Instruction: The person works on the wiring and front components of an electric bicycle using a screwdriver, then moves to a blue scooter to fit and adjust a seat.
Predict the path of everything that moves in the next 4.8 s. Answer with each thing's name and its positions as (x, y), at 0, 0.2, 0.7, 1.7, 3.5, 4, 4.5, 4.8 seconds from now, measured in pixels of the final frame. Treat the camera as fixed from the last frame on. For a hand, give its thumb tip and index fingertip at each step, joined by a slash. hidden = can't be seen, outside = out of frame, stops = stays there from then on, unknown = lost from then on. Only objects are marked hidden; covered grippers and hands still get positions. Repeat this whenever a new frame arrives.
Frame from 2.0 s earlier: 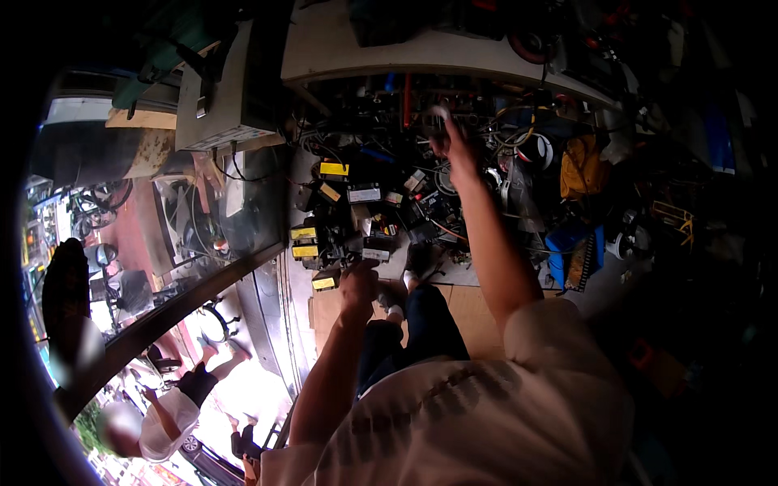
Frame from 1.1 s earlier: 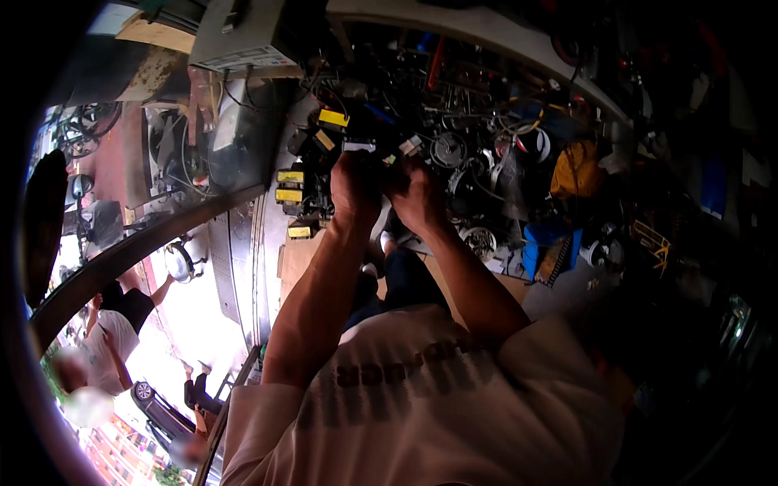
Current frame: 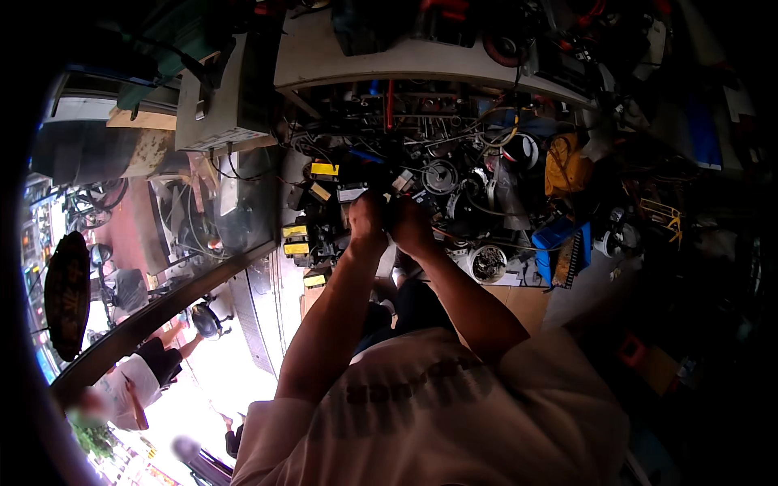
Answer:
dark cordless screwdriver: (381, 209) (366, 196) (334, 401) hidden hidden hidden hidden hidden
left hand: (387, 208)/(386, 194) (371, 207)/(374, 202) (315, 402)/(318, 403) (299, 421)/(301, 416) (248, 417)/(250, 412) (257, 415)/(260, 409) (251, 414)/(255, 409) (249, 413)/(253, 408)
right hand: (387, 214)/(386, 212) (401, 174)/(401, 176) (401, 96)/(395, 84) (355, 312)/(358, 315) (216, 329)/(223, 330) (202, 327)/(211, 327) stops

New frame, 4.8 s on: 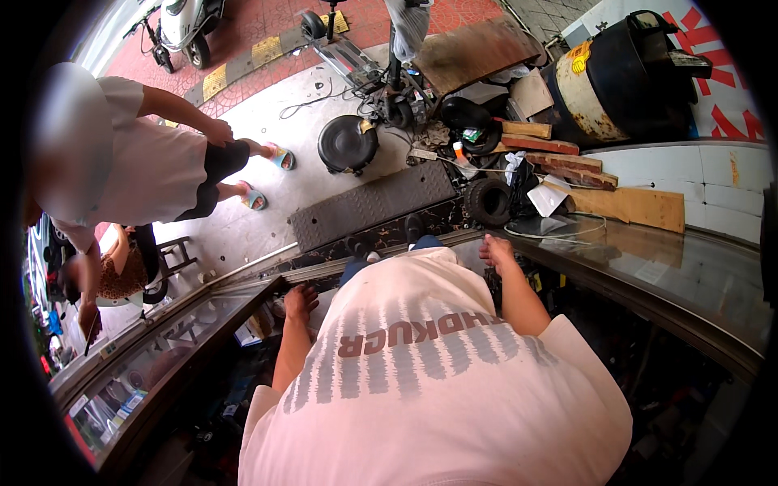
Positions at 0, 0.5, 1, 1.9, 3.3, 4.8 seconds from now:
left hand: (301, 285)/(306, 284) (304, 277)/(309, 278) (334, 251)/(334, 249) (292, 296)/(297, 294) (150, 180)/(153, 181) outside
right hand: (486, 234)/(483, 242) (496, 239)/(493, 247) (517, 164)/(512, 171) (452, 146)/(452, 155) (264, 160)/(270, 167) outside

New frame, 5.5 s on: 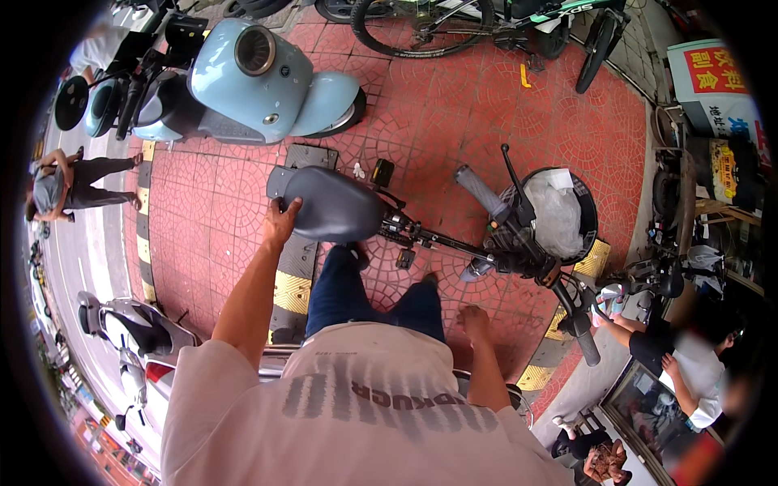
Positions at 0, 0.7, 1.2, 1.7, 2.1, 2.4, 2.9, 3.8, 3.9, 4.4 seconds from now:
black bicycle saddle with seat post: (332, 204) (334, 201) (336, 202) (335, 194) (338, 208) (337, 213) (333, 210) (304, 218) (304, 219) (296, 216)
left hand: (300, 199)/(277, 198) (293, 183)/(299, 190) (300, 202)/(311, 202) (300, 198)/(310, 198) (290, 197)/(309, 201) (289, 183)/(309, 197) (306, 178)/(320, 196) (271, 189)/(293, 196) stops
right hand: (466, 307)/(462, 308) (354, 207)/(363, 208) (364, 216)/(374, 221) (382, 215)/(384, 220) (398, 243)/(402, 228) (388, 220)/(379, 221) (369, 232)/(363, 240) (337, 206)/(357, 217) (340, 206)/(358, 218) (326, 194)/(350, 210)

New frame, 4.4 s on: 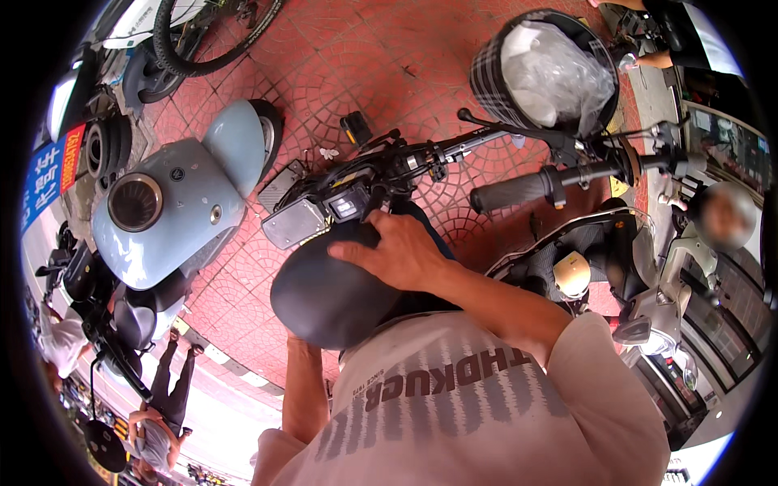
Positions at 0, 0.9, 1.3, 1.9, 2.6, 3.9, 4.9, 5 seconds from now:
black bicycle saddle with seat post: (337, 287) (253, 232) (249, 237) (202, 236) (248, 236) (298, 224) (301, 270) (275, 277)
left hand: (281, 277)/(307, 259) (219, 238)/(249, 227) (219, 242)/(253, 241) (219, 254)/(249, 261) (228, 250)/(254, 254) (258, 133)/(260, 134) (359, 213)/(351, 214) (348, 221)/(340, 220)
right hand: (341, 248)/(372, 224) (315, 295)/(303, 219) (308, 342)/(308, 256) (332, 274)/(335, 250) (320, 283)/(316, 259) (471, 220)/(469, 210) (465, 122)/(472, 135) (465, 114)/(470, 128)

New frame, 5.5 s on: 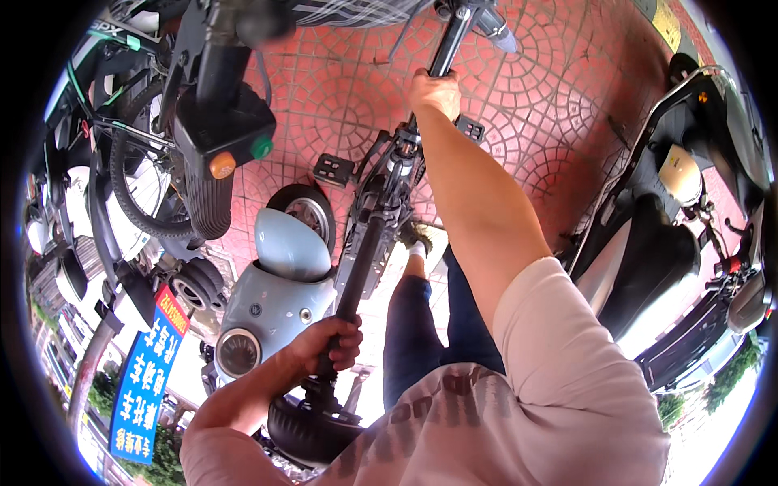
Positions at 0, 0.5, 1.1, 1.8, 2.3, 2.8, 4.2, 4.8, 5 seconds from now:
black bicycle saddle with seat post: (316, 429) (318, 434) (313, 438) (324, 432) (357, 419) (332, 433) (346, 431) (360, 440) (363, 422)
left hand: (352, 330)/(353, 329) (358, 339)/(352, 338) (353, 346)/(345, 349) (290, 367)/(299, 367) (295, 427)/(312, 404) (269, 452)/(287, 406) (352, 321)/(350, 326) (368, 336)/(359, 342) (346, 326)/(347, 329)
right hand: (426, 73)/(445, 80) (426, 71)/(444, 76) (422, 69)/(443, 74) (417, 60)/(449, 69) (395, 197)/(404, 211) (375, 221)/(382, 234) (365, 231)/(377, 234) (368, 239)/(379, 243) (370, 234)/(375, 241)

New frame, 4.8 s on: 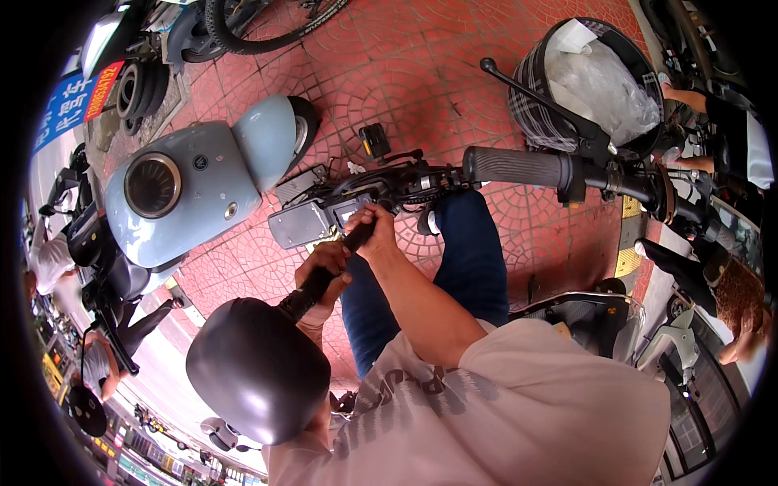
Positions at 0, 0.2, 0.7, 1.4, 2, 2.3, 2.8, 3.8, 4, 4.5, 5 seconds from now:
black bicycle saddle with seat post: (257, 369) (261, 344) (322, 368) (302, 298) (246, 279) (282, 287) (365, 304) (302, 364) (280, 372) (268, 367) (261, 373)
left hand: (350, 273)/(333, 272) (331, 251)/(327, 254) (377, 280)/(360, 281) (341, 259)/(328, 248) (326, 261)/(313, 248) (347, 262)/(330, 253) (359, 322)/(350, 316) (336, 265)/(331, 269) (328, 264)/(328, 270) (325, 264)/(321, 266) (387, 220)/(399, 217)
right hand: (363, 202)/(370, 213) (362, 200)/(365, 209) (377, 206)/(383, 214) (368, 239)/(361, 213) (354, 240)/(350, 206) (343, 230)/(341, 212) (363, 248)/(357, 242) (342, 252)/(343, 242) (351, 244)/(346, 228) (425, 194)/(424, 201) (422, 198)/(422, 201)

